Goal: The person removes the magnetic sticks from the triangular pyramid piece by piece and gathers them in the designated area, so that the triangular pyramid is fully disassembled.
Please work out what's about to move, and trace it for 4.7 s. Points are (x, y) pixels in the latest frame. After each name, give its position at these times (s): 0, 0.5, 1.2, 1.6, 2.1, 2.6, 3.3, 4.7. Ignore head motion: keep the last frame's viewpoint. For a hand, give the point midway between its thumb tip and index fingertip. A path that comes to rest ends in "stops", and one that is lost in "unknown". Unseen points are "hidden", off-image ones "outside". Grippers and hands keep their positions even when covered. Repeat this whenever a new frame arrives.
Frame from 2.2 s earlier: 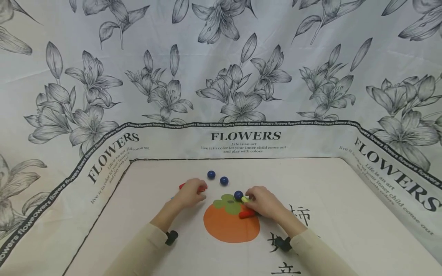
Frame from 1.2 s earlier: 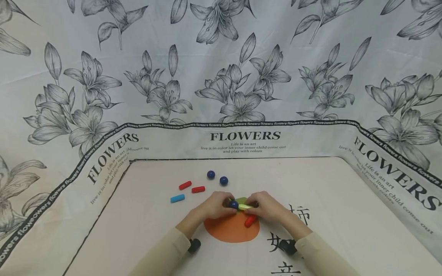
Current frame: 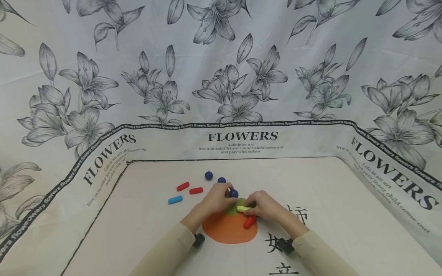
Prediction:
dark blue magnetic ball: (233, 194) (235, 173) (233, 176) stops
yellow-green magnetic stick: (243, 209) (243, 209) (244, 207) (244, 209) (244, 209) (245, 209) (245, 207) (176, 210)
left hand: (242, 195) (242, 174) (240, 175) (242, 200) (249, 210) (250, 210) (249, 210) (184, 212)
right hand: (249, 211) (250, 211) (251, 209) (256, 207) (261, 210) stops

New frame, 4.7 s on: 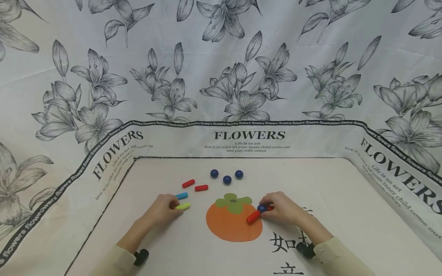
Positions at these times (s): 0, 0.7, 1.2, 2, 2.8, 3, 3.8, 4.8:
red magnetic stick: (253, 217) (254, 217) (253, 217) (252, 213) (253, 211) (253, 211) (222, 199) (197, 199)
red magnetic stick: (271, 208) (272, 209) hidden hidden (274, 216) stops
left hand: (189, 209) (191, 206) (235, 210) (257, 215) (256, 215) (256, 215) (228, 204) (203, 201)

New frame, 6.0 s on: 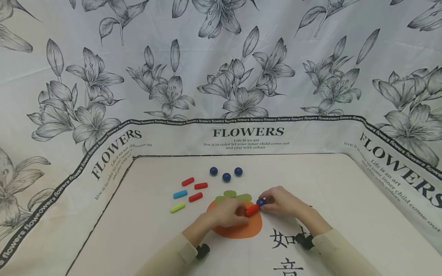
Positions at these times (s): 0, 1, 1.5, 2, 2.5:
red magnetic stick: (252, 210) (252, 207) (246, 212) (211, 208) (206, 209)
left hand: (255, 217) (257, 210) (253, 213) (219, 211) (213, 213)

